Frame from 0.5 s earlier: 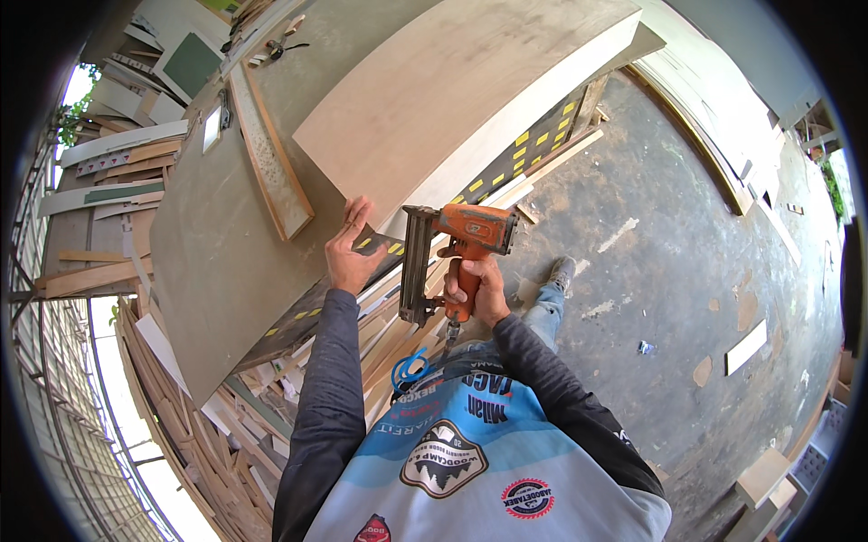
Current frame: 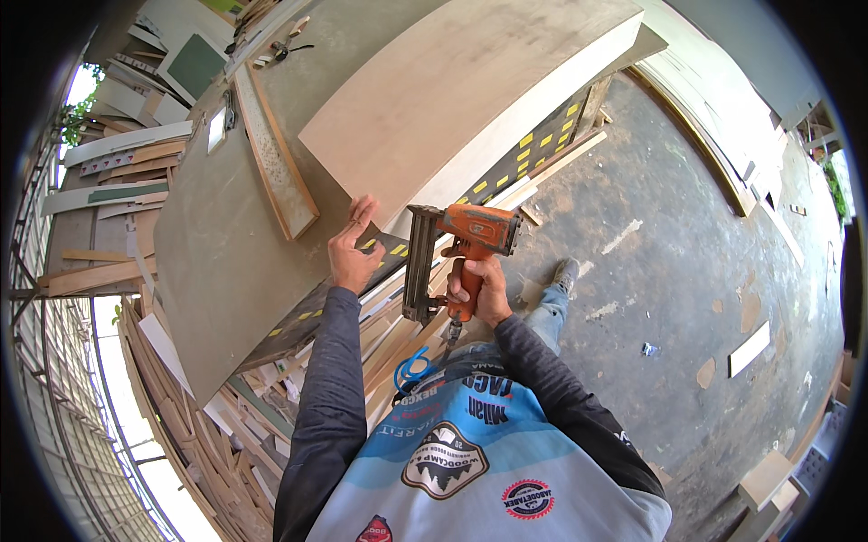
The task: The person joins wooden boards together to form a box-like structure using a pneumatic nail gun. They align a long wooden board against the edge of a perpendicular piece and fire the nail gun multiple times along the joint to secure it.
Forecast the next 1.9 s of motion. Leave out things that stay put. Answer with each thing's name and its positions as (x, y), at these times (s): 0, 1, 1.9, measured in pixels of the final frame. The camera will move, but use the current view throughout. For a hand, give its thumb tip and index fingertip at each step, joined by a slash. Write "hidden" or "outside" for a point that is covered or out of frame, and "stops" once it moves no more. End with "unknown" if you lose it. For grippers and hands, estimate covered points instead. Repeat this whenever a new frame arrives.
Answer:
orange pneumatic nail gun: (465, 241) (451, 255) (456, 258)
left hand: (376, 243)/(375, 200) (359, 244)/(374, 198) (359, 243)/(362, 207)
right hand: (471, 261)/(448, 253) (451, 275)/(435, 266) (453, 284)/(437, 271)

